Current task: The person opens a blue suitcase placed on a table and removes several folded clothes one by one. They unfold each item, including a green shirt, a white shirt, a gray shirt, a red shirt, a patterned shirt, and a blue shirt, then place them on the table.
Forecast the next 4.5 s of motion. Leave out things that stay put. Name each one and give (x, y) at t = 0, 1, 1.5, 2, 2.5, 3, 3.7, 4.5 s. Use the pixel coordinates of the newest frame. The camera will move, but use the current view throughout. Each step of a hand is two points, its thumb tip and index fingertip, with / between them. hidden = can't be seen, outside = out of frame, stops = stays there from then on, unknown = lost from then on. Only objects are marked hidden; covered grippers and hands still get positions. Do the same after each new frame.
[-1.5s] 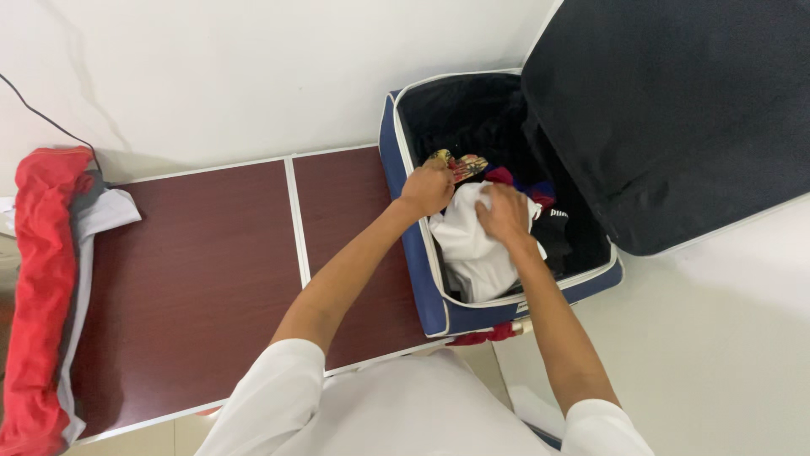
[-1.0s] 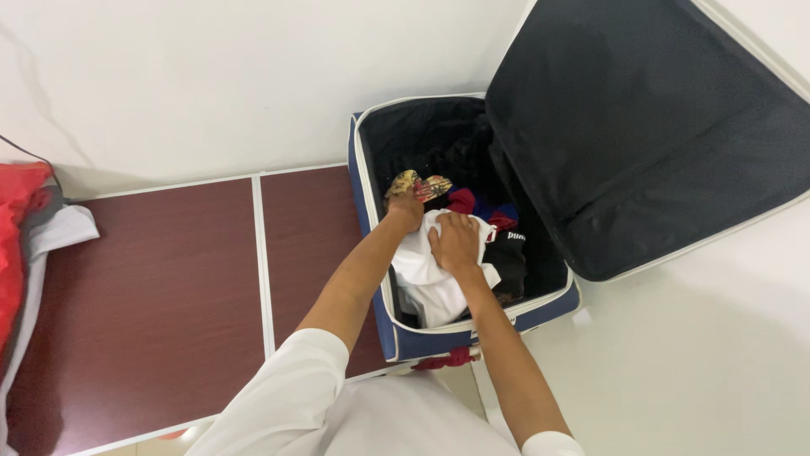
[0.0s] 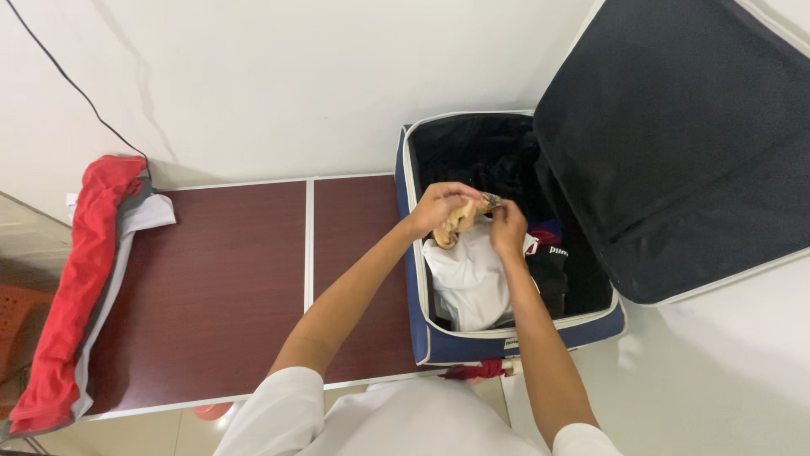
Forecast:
yellow palm-print shirt: (461, 215) (478, 231) (468, 261) (451, 280) (375, 268) (274, 270) (198, 276) (187, 294)
left hand: (468, 200)/(478, 194) (417, 195)/(417, 190) (405, 230)/(404, 210) (357, 223)/(353, 212) (279, 244)/(237, 194) (168, 224)/(160, 217) (61, 298)/(27, 277) (55, 364)/(73, 352)
right hand: (497, 204)/(496, 200) (501, 260)/(512, 255) (429, 242)/(429, 241) (359, 269)/(366, 222) (270, 241)/(271, 213) (257, 295)/(260, 272) (302, 273)/(300, 268) (275, 239)/(266, 237)

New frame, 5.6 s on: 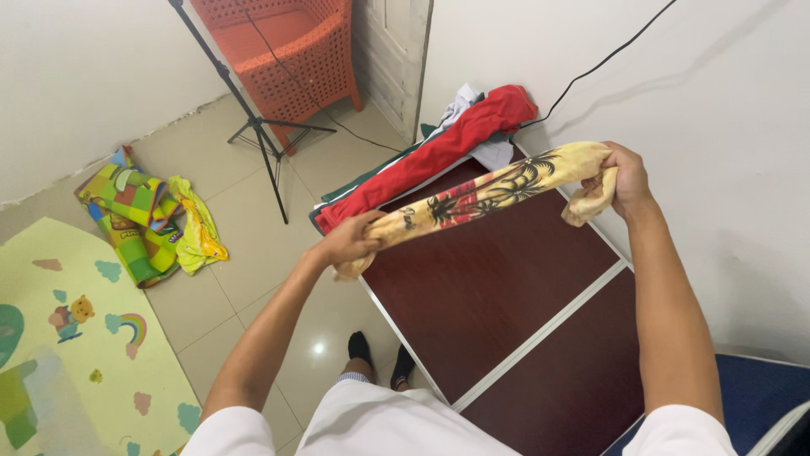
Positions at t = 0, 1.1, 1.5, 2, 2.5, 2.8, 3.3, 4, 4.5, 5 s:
yellow palm-print shirt: (478, 198) (441, 160) (438, 161) (433, 163) (435, 156) (434, 165) stops
left hand: (384, 244)/(390, 219) (374, 209)/(365, 184) (380, 211)/(370, 181) (385, 222)/(368, 183) (388, 222)/(370, 186) (401, 246)/(397, 228) (402, 270)/(400, 268) (418, 296)/(419, 294) (450, 311)/(451, 306) (518, 354)/(518, 348)
right hand: (605, 158)/(585, 153) (514, 114)/(516, 91) (492, 135)/(500, 120) (495, 140)/(504, 114) (492, 190)/(503, 169) (482, 255)/(483, 249) (501, 330)/(505, 326) (511, 412)/(514, 408) outside outside

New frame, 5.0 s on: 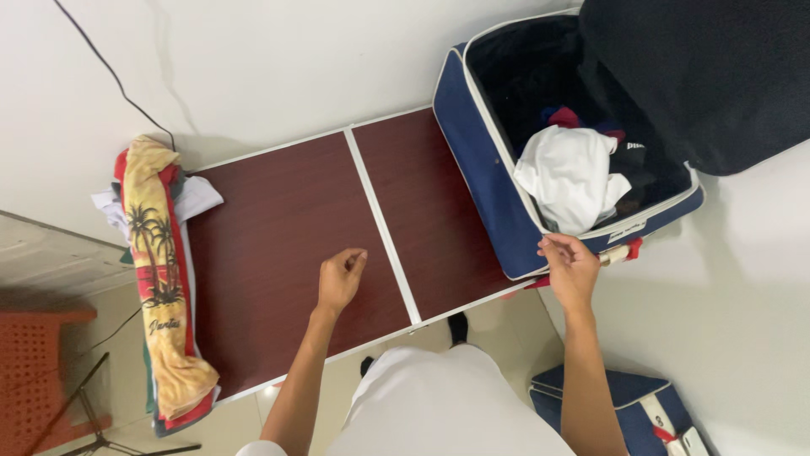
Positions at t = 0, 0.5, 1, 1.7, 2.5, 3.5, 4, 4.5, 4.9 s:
blue and maroon jersey: (570, 119) (570, 119) (570, 119) (570, 119) (572, 120) (589, 112) (599, 101) (602, 109) (617, 131)
white garment: (570, 176) (570, 176) (579, 174) (585, 160) (612, 169) (791, 145) stops
left hand: (364, 255)/(363, 252) (503, 174)/(502, 164) (571, 179)/(533, 146) (527, 118)/(528, 93) (554, 158)/(541, 137) (573, 127)/(581, 78) (621, 70)/(613, 57) (605, 99)/(580, 67) (595, 175)/(624, 85)
right hand: (545, 241)/(547, 236) (611, 182)/(612, 177) (593, 166)/(603, 145) (596, 163)/(602, 150) (607, 125)/(605, 126) (656, 77)/(646, 76) (591, 136)/(636, 98) (680, 95)/(671, 83) (675, 91)/(655, 79)

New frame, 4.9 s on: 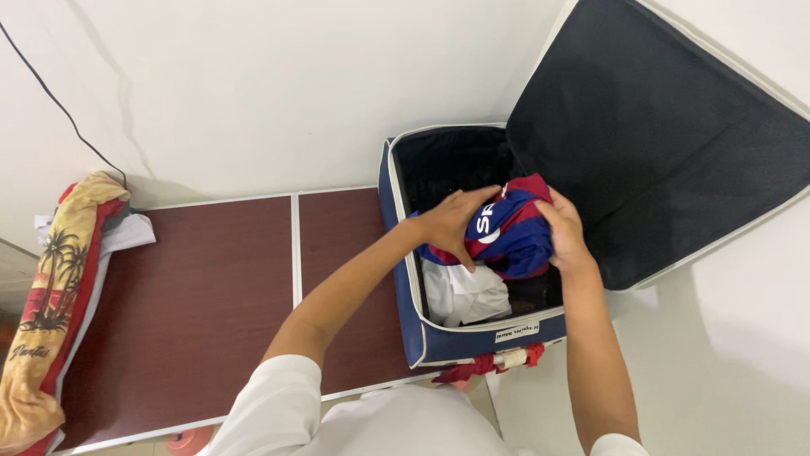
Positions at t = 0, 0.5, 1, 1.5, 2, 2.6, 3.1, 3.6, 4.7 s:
blue and maroon jersey: (509, 228) (487, 238) (482, 265) (482, 270) (465, 277) (391, 263) (282, 206) (246, 192) (206, 233)
left hand: (470, 267)/(495, 188) (438, 206)/(449, 187) (461, 243)/(477, 218) (428, 257)/(450, 193) (423, 221)/(421, 209) (326, 211)/(370, 203) (259, 247)/(281, 242) (192, 301)/(192, 267) (79, 404)/(75, 374)
right hand: (536, 201)/(522, 187) (519, 271)/(516, 241) (486, 223)/(471, 226) (474, 258)/(463, 230) (424, 248)/(420, 221) (342, 204)/(338, 203) (245, 113)/(237, 108) (239, 100)/(242, 92) (220, 127)/(214, 121)

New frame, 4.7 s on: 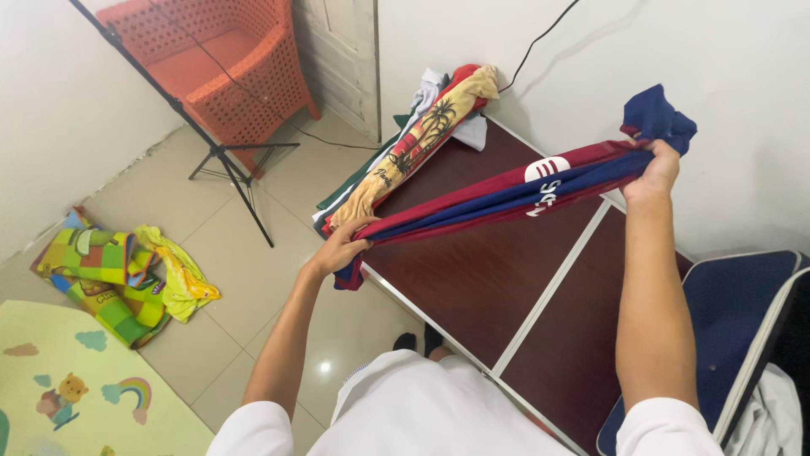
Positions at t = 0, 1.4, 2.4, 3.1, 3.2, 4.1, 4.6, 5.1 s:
blue and maroon jersey: (519, 190) (433, 172) (427, 174) (427, 164) stops
left hand: (369, 244)/(381, 220) (378, 228)/(379, 211) (389, 218)/(391, 201) (394, 220)/(392, 197) (394, 223)/(394, 204) (400, 282)/(399, 285) (464, 317)/(462, 318) (597, 383)/(591, 376)
right hand: (647, 135)/(645, 122) (493, 139)/(502, 126) (467, 147)/(477, 144) (474, 160)/(478, 151) (473, 171)/(474, 165) (525, 326)/(521, 320) (607, 420)/(606, 412) outside

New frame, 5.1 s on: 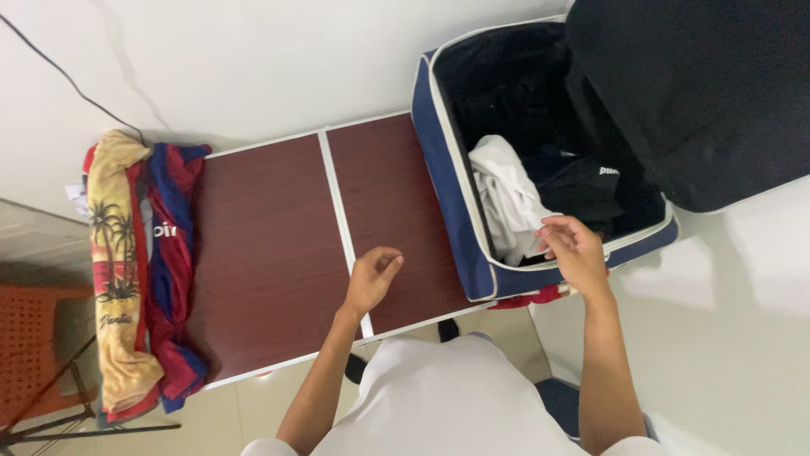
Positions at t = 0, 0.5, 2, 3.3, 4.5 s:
dark teal striped garment: (582, 190) (582, 190) (619, 127) (596, 134) (487, 173)
left hand: (400, 259)/(398, 257) (542, 193)/(543, 189) (586, 159)/(578, 134) (588, 193)/(578, 111) (473, 139)/(476, 128)
right hand: (545, 231)/(543, 222) (589, 211)/(593, 196) (605, 131)/(608, 118) (612, 133)/(596, 128) (512, 206)/(511, 117)

